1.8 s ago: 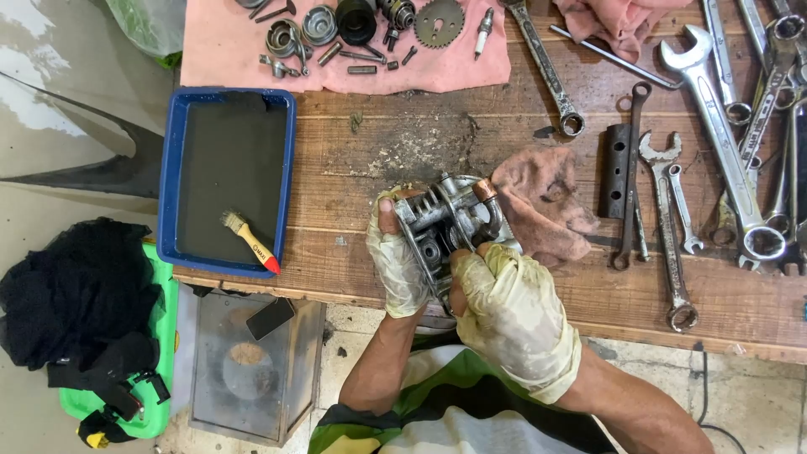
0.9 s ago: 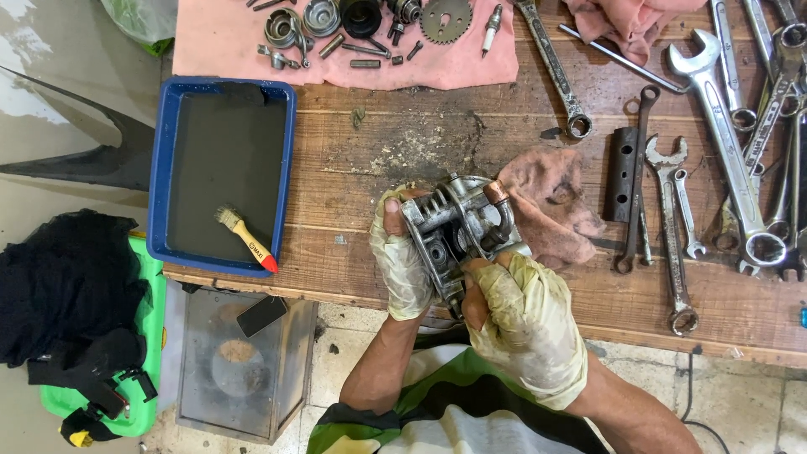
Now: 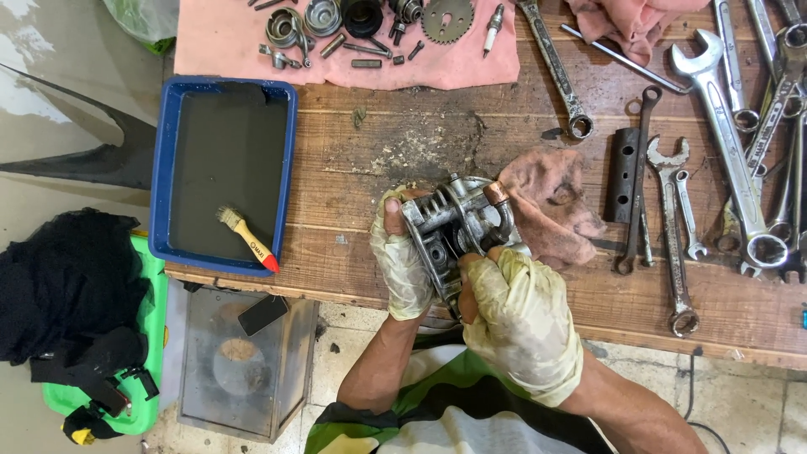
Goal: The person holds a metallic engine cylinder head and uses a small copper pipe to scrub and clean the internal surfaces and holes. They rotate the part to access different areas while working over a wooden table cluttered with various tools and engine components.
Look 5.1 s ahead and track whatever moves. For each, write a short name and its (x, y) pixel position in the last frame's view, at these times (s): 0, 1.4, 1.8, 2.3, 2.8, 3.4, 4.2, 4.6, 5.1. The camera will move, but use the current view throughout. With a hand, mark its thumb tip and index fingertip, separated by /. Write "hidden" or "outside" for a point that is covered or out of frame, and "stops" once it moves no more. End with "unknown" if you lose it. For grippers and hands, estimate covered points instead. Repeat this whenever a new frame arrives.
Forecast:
right hand: (482, 281)/(464, 265) (475, 292)/(466, 263) (476, 280)/(468, 264) (484, 282)/(478, 285) (479, 284)/(471, 281) (479, 282)/(467, 263) stops

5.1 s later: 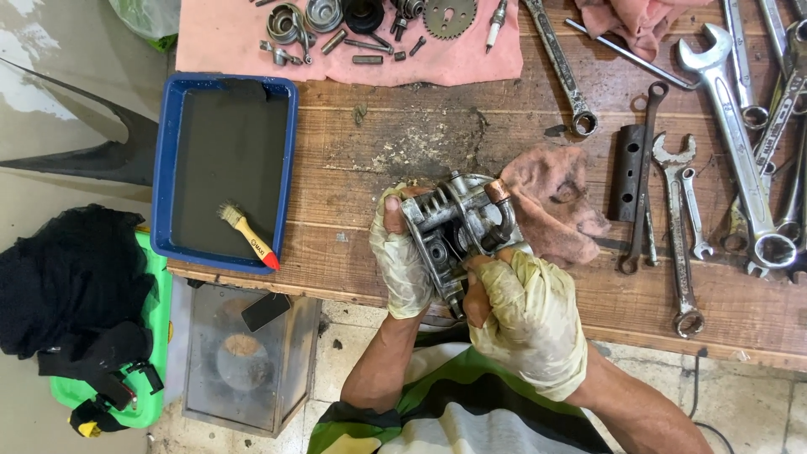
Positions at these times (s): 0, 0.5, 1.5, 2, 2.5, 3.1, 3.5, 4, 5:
right hand: (480, 292)/(467, 262) (485, 288)/(466, 273) (483, 276)/(471, 264) (486, 280)/(470, 262) (482, 282)/(472, 269) (482, 287)/(473, 270) (476, 276)/(466, 260) (480, 274)/(467, 252) (487, 281)/(472, 252)

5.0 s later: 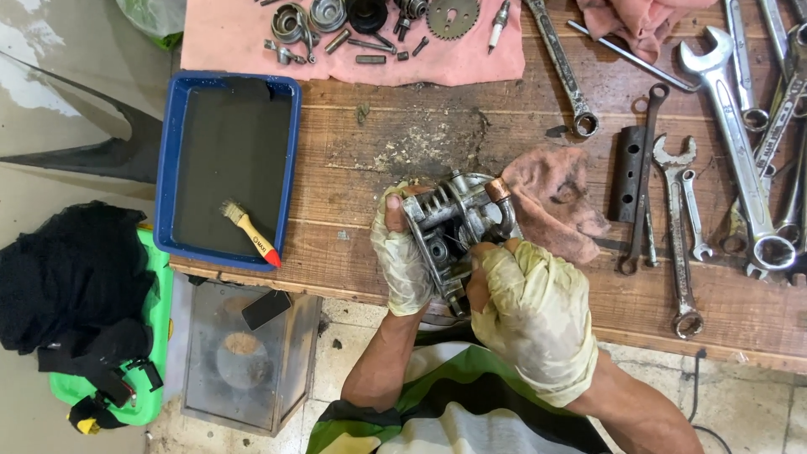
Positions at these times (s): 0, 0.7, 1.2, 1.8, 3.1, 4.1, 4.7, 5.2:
metal engine cylinder head: (460, 233) (461, 233) (466, 239) (468, 240) (466, 239) (466, 244) (461, 245) (455, 254)
left hand: (392, 197)/(427, 197) (392, 197)/(429, 198) (389, 222)/(423, 216) (390, 221)/(426, 214) (392, 223)/(428, 216) (391, 222)/(425, 214) (391, 223)/(421, 213) (446, 298)/(413, 209)
right hand: (488, 280)/(473, 251) (479, 265)/(471, 255) (485, 286)/(474, 276) (483, 288)/(472, 280) (475, 272)/(467, 279) (505, 262)/(503, 256) (481, 256)/(461, 245) (481, 250)/(455, 246)

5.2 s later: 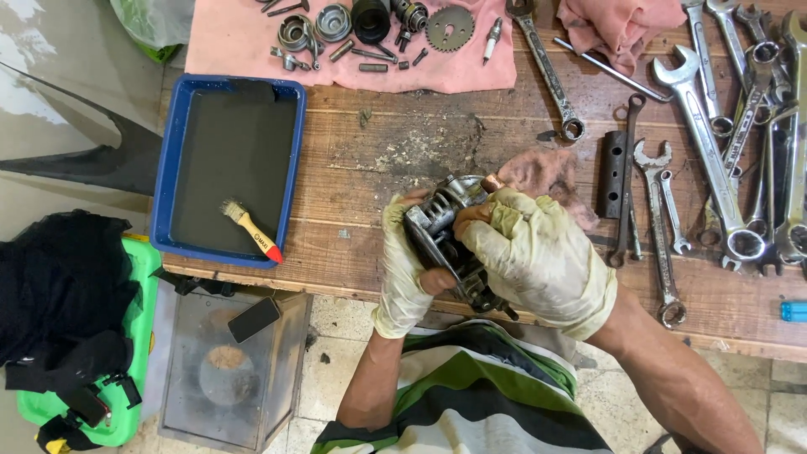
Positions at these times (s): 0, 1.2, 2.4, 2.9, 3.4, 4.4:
left hand: (453, 280)/(418, 201) (473, 322)/(413, 195) (479, 319)/(416, 194) (484, 313)/(419, 190) stops
right hand: (485, 235)/(461, 230) (468, 214)/(449, 217) (472, 231)/(455, 215) (479, 232)/(464, 216) (490, 230)/(467, 216) (470, 245)/(470, 223)

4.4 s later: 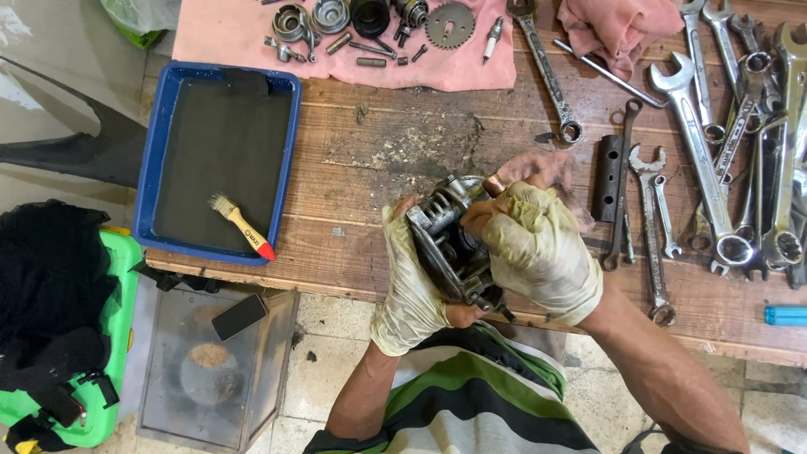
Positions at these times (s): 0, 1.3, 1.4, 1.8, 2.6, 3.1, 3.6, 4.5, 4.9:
left hand: (490, 315)/(420, 190) (489, 311)/(416, 191) (488, 310)/(414, 190) (490, 309)/(416, 191) (491, 313)/(414, 192) (492, 313)/(415, 192) (492, 312)/(415, 191) (491, 319)/(414, 196) (483, 302)/(419, 171)
right hand: (472, 247)/(472, 225) (507, 226)/(481, 229) (488, 238)/(479, 228) (490, 300)/(481, 229) (502, 221)/(480, 227) (507, 227)/(480, 229) (477, 249)/(480, 227) (474, 273)/(468, 245) (530, 202)/(518, 183)

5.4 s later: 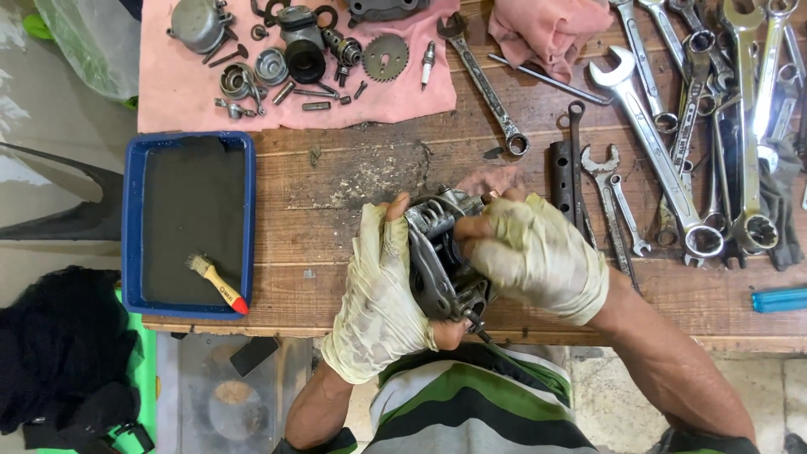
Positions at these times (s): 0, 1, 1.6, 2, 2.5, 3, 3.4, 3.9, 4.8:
metal engine cylinder head: (449, 256) (449, 250) (447, 250) (446, 251) (444, 248) (438, 244) (445, 245) (447, 242) (466, 259)
left hand: (467, 329)/(404, 186) (462, 321)/(405, 176) (465, 325)/(405, 173) (465, 329)/(405, 175) (461, 316)/(399, 167) (451, 312)/(397, 165) (460, 317)/(410, 161) (457, 305)/(417, 155) (457, 335)/(441, 188)
right hand: (463, 270)/(465, 255) (464, 236)/(448, 227) (465, 236)/(445, 221) (467, 238)/(445, 219) (462, 249)/(450, 233) (439, 258)/(449, 242) (468, 236)/(455, 238) (468, 248)/(449, 243) (493, 243)/(479, 236)

